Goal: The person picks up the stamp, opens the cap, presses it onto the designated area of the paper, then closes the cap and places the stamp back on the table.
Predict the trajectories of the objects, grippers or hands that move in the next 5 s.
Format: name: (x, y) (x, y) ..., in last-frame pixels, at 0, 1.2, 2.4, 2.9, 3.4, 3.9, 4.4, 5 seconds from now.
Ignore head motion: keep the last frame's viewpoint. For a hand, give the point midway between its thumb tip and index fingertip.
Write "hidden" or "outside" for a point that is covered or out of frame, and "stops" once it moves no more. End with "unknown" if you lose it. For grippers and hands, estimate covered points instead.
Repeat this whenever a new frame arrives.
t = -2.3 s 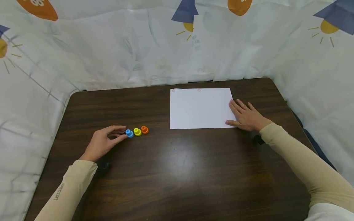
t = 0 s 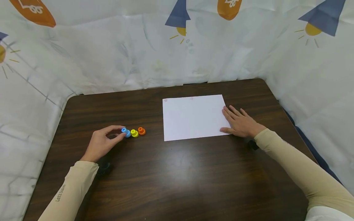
blue stamp: (125, 131) (130, 128) (151, 125) (161, 124) (167, 123) (171, 119) (175, 114) (180, 112)
blue stamp cap: (128, 134) (133, 131) (154, 128) (164, 127) (170, 126) (175, 122) (180, 117) (185, 114)
left hand: (118, 132) (122, 129) (145, 125) (154, 125) (160, 124) (165, 120) (168, 114) (173, 111)

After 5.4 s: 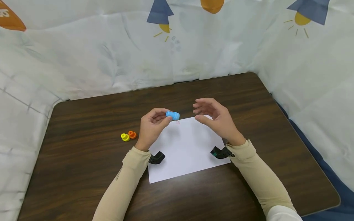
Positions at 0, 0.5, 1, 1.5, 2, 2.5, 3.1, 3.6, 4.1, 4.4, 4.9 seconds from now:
blue stamp: (171, 115) (175, 118) (177, 120) (178, 120) (179, 120) (179, 120) (181, 119) (184, 116) (185, 114) stops
blue stamp cap: (177, 117) (182, 119) (184, 121) (185, 121) (185, 121) (185, 121) (187, 120) (190, 117) (192, 115) (194, 115) (199, 110)
left hand: (164, 115) (169, 119) (171, 121) (172, 120) (173, 121) (173, 121) (175, 119) (178, 117) (179, 116) (180, 115) (181, 113)
right hand: (191, 110) (182, 120) (181, 121) (181, 123) (180, 124) (180, 124) (182, 123) (185, 119) (187, 118) (188, 117) (195, 111)

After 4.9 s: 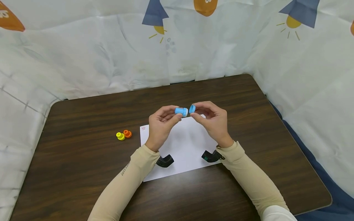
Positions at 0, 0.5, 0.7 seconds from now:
blue stamp: (181, 112) (187, 111) (189, 111)
blue stamp cap: (192, 109) (210, 98) (217, 94)
left hand: (174, 112) (181, 112) (183, 111)
right hand: (187, 110) (205, 99) (212, 94)

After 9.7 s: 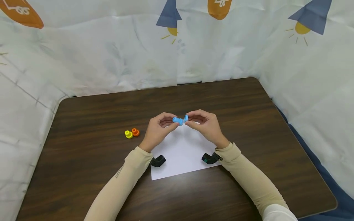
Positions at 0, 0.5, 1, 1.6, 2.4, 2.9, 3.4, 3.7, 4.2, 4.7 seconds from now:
blue stamp: (178, 121) (169, 117) (164, 117) (167, 118) (167, 119) (168, 119) (168, 119) (168, 119) (167, 118) (147, 116)
blue stamp cap: (186, 118) (179, 115) (173, 118) (173, 119) (173, 120) (173, 120) (174, 120) (174, 120) (173, 120) (153, 118)
left hand: (173, 122) (162, 118) (158, 116) (161, 119) (162, 119) (162, 120) (162, 120) (162, 120) (160, 119) (141, 117)
right hand: (182, 120) (174, 117) (169, 119) (168, 121) (168, 121) (168, 122) (168, 122) (168, 122) (167, 121) (164, 122)

